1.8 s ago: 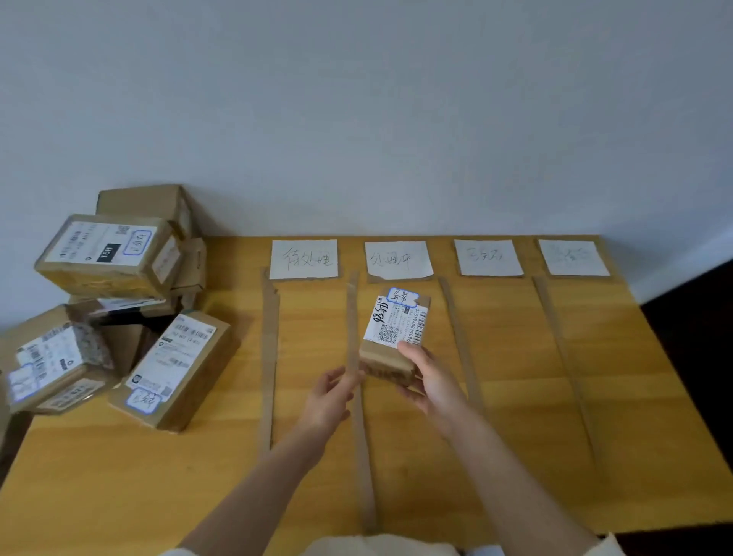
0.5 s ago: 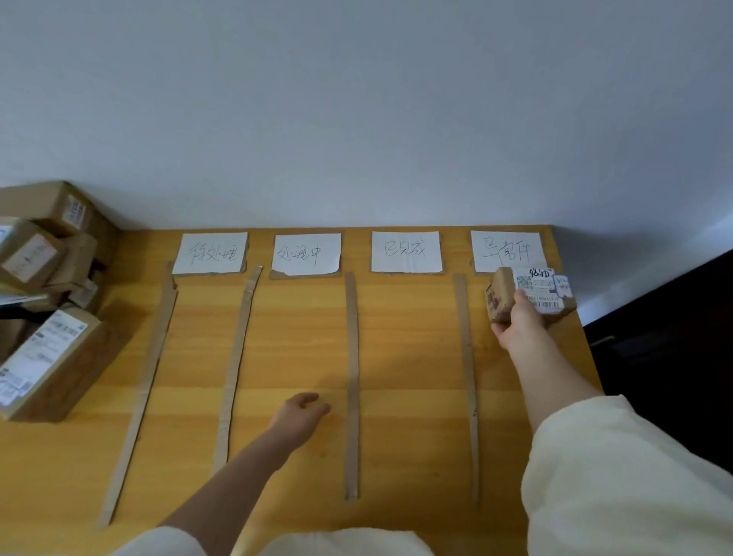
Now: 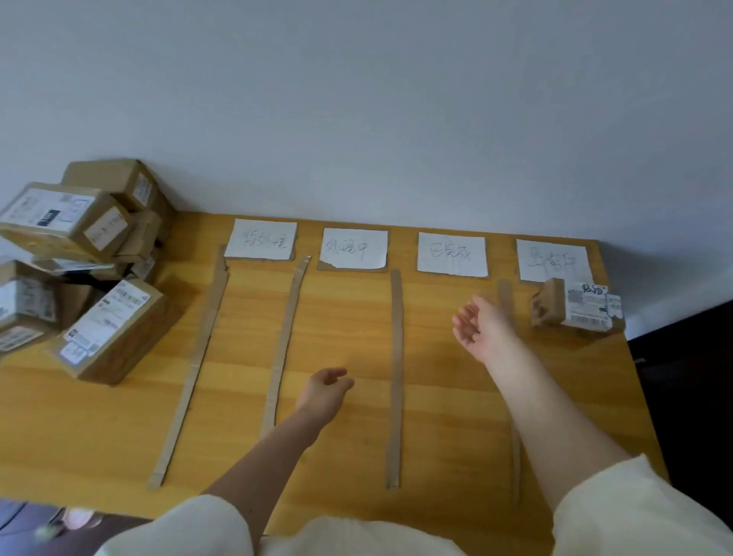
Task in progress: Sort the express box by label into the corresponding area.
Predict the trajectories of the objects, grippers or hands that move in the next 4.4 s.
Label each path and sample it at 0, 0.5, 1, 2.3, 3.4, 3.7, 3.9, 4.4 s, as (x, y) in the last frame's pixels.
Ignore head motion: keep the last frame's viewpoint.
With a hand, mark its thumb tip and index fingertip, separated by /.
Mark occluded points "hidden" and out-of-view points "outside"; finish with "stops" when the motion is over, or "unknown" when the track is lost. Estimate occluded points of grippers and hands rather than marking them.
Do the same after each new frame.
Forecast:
long cardboard box with red print on its end: (111, 330) (111, 330) (118, 325) (173, 283) (348, 317) (435, 316) (464, 309) (467, 298)
left hand: (350, 375)/(346, 370) (168, 355)/(164, 349) (71, 340)/(46, 360) (136, 344)/(108, 321) (255, 382)/(243, 349) (276, 377)/(266, 358) (284, 373)/(275, 358) (287, 372)/(279, 362)
right hand: (469, 299)/(460, 306) (222, 326)/(224, 331) (137, 337)/(151, 335) (137, 287)/(160, 286) (322, 323)/(332, 327) (408, 319)/(414, 331) (440, 305)/(449, 324) (450, 295)/(448, 314)

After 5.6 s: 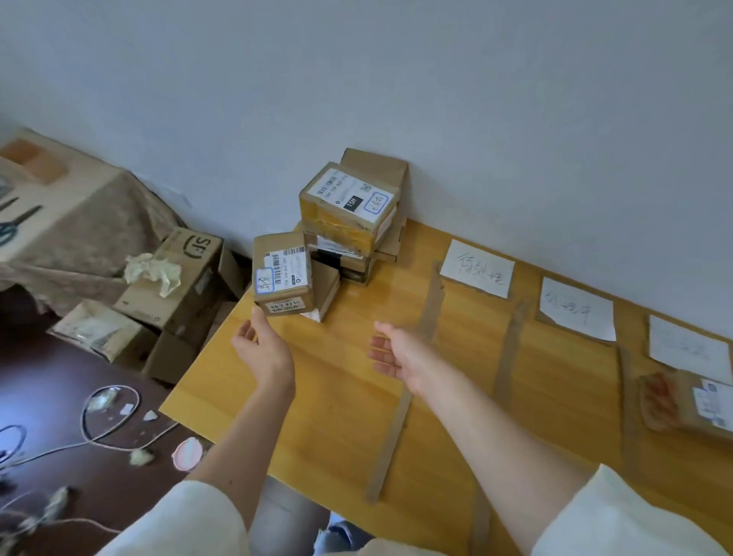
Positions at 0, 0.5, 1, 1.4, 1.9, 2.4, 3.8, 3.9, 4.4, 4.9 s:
small cardboard box with barcode label and white end sticker: (283, 273) (287, 274) (323, 299) (361, 312) (414, 334) (505, 371) outside outside outside outside
left hand: (253, 309)/(252, 321) (277, 288)/(260, 285) (285, 308)/(291, 307) (324, 314)/(328, 299) (387, 330)/(383, 324) (499, 367)/(481, 360) (645, 448)/(625, 436) (646, 448)/(627, 436) (642, 450)/(628, 440) (581, 433)/(568, 424)
right hand: (374, 326)/(371, 331) (336, 297)/(336, 304) (344, 292)/(353, 305) (383, 326)/(380, 322) (434, 356)/(430, 351) (539, 392)/(529, 389) outside outside outside (656, 422)/(647, 420)

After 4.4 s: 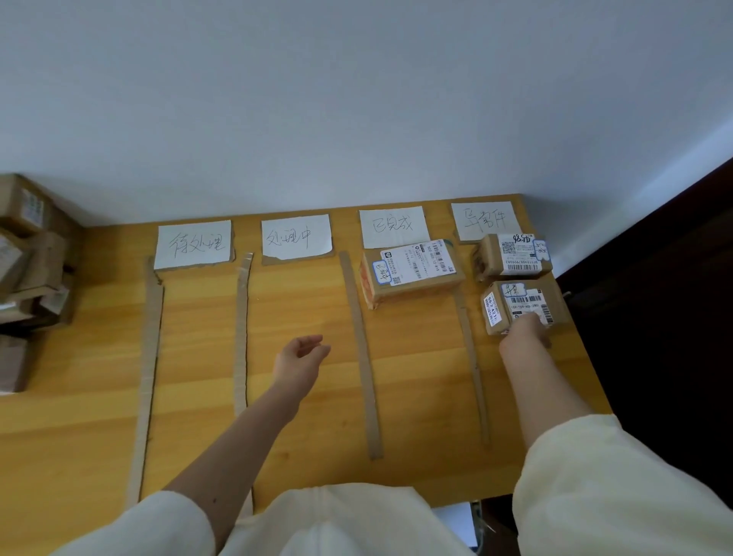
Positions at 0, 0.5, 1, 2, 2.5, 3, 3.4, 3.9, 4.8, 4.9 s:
plain cardboard box with one face covered by a white label: (11, 363) (11, 363) (11, 363) (2, 365) (50, 374) (75, 377) (90, 371) (97, 353) (183, 343) (220, 328)
left hand: (327, 343)/(322, 339) (263, 362)/(259, 358) (52, 408)/(51, 403) outside outside outside outside outside/(33, 400) (97, 377)/(129, 383) (119, 373)/(144, 379)
right hand: (523, 320)/(524, 325) (312, 318)/(311, 319) (107, 383)/(101, 390) outside (0, 362)/(33, 356) (27, 373)/(54, 365) (26, 349)/(79, 326) (29, 335)/(109, 306) (154, 353)/(168, 358) (196, 332)/(208, 344)

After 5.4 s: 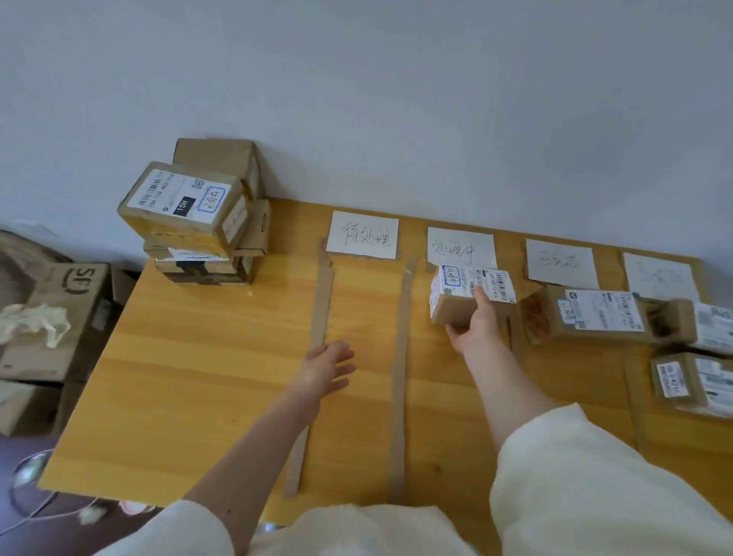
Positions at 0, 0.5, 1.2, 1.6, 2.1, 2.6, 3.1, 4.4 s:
yellow-taped cardboard box with 15H label: (184, 209) (184, 209) (184, 209) (187, 208) (191, 208) (216, 220) (268, 246) (579, 366)
left hand: (346, 341)/(348, 346) (346, 337)/(349, 341) (173, 256)/(167, 265) (178, 195)/(187, 230) (187, 214)/(190, 233) (173, 249)/(187, 238) (206, 279)/(223, 260) (444, 382)/(441, 384)
right hand: (470, 283)/(471, 303) (471, 284)/(469, 297) (280, 238)/(283, 243) (218, 165)/(240, 165) (224, 165)/(232, 171) (242, 222)/(251, 229) (293, 278)/(298, 295) (601, 405)/(570, 409)

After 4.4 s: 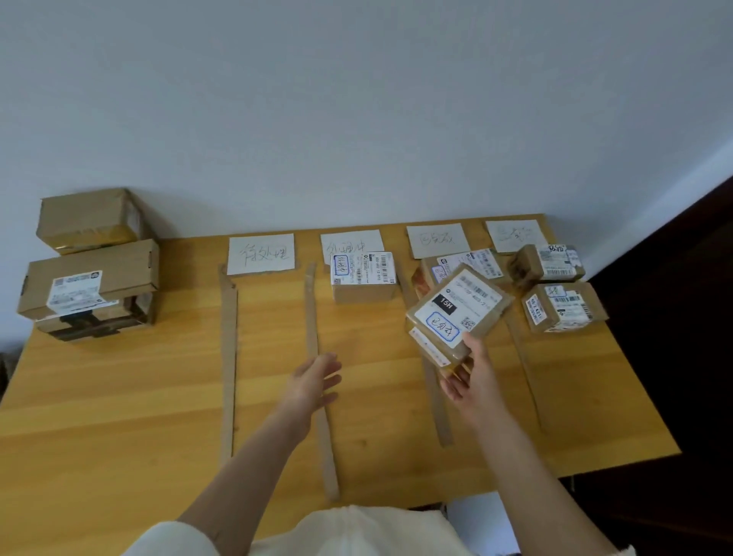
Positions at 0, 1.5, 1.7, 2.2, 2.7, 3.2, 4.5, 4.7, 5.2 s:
yellow-taped cardboard box with 15H label: (459, 316) (486, 329) stops
flat long cardboard mailer box: (92, 279) (92, 279) (92, 279) (92, 279) (92, 279) (111, 279) (126, 341) (137, 337) (201, 329)
cardboard box with black tape: (99, 321) (99, 321) (99, 321) (99, 321) (99, 321) (113, 322) (147, 377) (51, 383) (95, 371)
left hand: (334, 354)/(337, 360) (332, 363)/(335, 368) (319, 365)/(323, 370) (272, 371)/(278, 374) (47, 330)/(39, 345) (20, 289)/(19, 309) (96, 391)/(39, 331) (78, 381)/(71, 339) (91, 360)/(133, 357)
right hand: (458, 334)/(444, 348) (469, 338)/(466, 350) (463, 337)/(461, 353) (325, 353)/(327, 361) (185, 316)/(183, 322) (105, 281)/(142, 295) (105, 330)/(117, 330) (109, 303)/(127, 320) (180, 316)/(186, 323)

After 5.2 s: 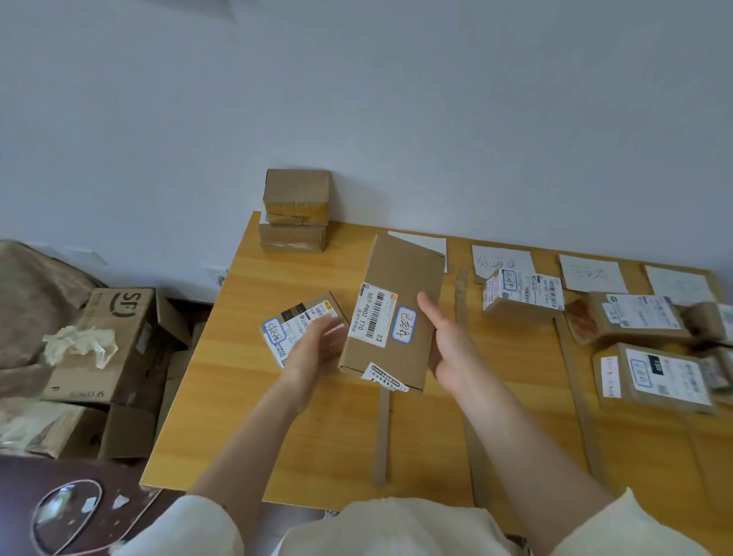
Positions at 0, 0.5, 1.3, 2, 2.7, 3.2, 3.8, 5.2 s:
flat long cardboard mailer box: (393, 312) (426, 336) (526, 374) (727, 465) (726, 446) (669, 486) (659, 470) (642, 438)
left hand: (334, 319)/(352, 324) (337, 362)/(322, 336) (411, 374)/(403, 352) (525, 411)/(521, 399) (515, 407)/(509, 396) (520, 414)/(513, 404) (519, 418)/(512, 407) (356, 387)/(351, 381)
right hand: (411, 298)/(403, 305) (434, 304)/(428, 307) (540, 361)/(528, 369) outside/(730, 480) outside/(729, 456) (702, 482)/(692, 489) (646, 463)/(688, 475) (398, 351)/(399, 349)

